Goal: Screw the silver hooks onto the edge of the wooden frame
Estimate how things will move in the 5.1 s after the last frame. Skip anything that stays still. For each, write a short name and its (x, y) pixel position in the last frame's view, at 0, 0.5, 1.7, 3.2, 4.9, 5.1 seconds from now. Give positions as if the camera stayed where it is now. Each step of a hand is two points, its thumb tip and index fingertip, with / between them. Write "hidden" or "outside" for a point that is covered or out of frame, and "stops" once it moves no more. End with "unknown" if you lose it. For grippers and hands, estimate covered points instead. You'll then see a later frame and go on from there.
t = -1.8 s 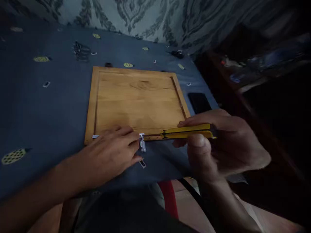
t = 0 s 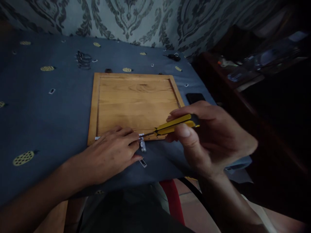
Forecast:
yellow and black screwdriver: (170, 127) (182, 129) (164, 130) (160, 130) hidden hidden
right hand: (172, 126)/(170, 116) (185, 128)/(186, 117) (155, 131)/(164, 127) (161, 130)/(158, 121) unknown

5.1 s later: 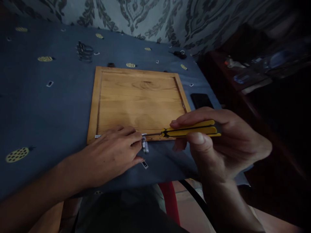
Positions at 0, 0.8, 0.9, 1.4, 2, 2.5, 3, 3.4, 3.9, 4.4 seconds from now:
yellow and black screwdriver: hidden (170, 132) (171, 133) (172, 134) (171, 132) (170, 131) (169, 129) (196, 127) (181, 127) (174, 129)

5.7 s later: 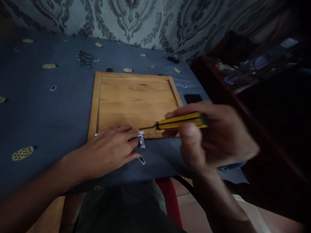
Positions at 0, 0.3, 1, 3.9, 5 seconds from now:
yellow and black screwdriver: (173, 123) (172, 116) (171, 107) (153, 107) (148, 108)
left hand: (139, 154)/(138, 145) (139, 154)/(137, 144) (124, 118)/(114, 126) (79, 69)/(75, 63) (84, 79)/(80, 72)

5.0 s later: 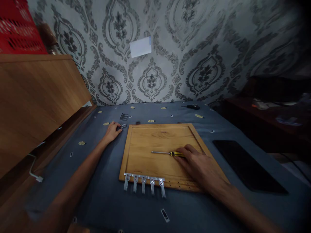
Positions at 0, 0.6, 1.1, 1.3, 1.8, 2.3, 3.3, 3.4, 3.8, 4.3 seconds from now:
silver metal hook: (123, 127) (123, 124) (163, 161) (174, 179) (175, 191) (171, 188) stops
left hand: (122, 129)/(121, 124) (125, 128)/(123, 124) (158, 164)/(159, 161) (169, 176)/(173, 173) (165, 173)/(166, 177) (166, 176)/(162, 179) (164, 177)/(161, 181) (165, 177)/(161, 181) stops
right hand: (177, 154)/(177, 155) (180, 151)/(176, 150) (167, 167)/(166, 169) (178, 190)/(178, 195) (173, 198)/(172, 206) (169, 194)/(168, 205) (171, 198)/(170, 208) (171, 199)/(170, 206) (172, 199)/(168, 204) (173, 201)/(168, 204)

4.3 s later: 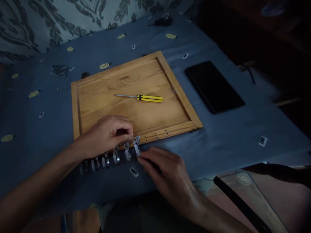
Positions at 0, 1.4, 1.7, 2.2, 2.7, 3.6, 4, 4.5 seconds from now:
left hand: (133, 135)/(128, 143) (135, 134)/(129, 145) (134, 134)/(127, 144) (134, 134)/(127, 142) (133, 134)/(127, 143) (134, 134)/(127, 143) (134, 134)/(127, 142) (123, 143)/(126, 143)
right hand: (140, 158)/(135, 162) (141, 158)/(136, 161) (144, 159)/(138, 156) (150, 152)/(137, 144) (150, 155)/(138, 146) (141, 158)/(136, 148) (140, 154)/(137, 149) (140, 153)/(136, 149)

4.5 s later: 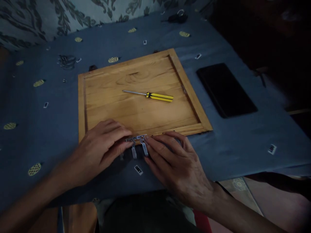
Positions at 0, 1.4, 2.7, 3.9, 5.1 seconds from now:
left hand: (131, 140)/(133, 140) (125, 156)/(146, 153) (130, 157)/(144, 153) (132, 157)/(146, 154) (135, 157)/(146, 153)
right hand: (146, 151)/(142, 147) (150, 155)/(143, 151) (156, 155)/(142, 145) (156, 152)/(144, 145) (152, 149)/(142, 141)

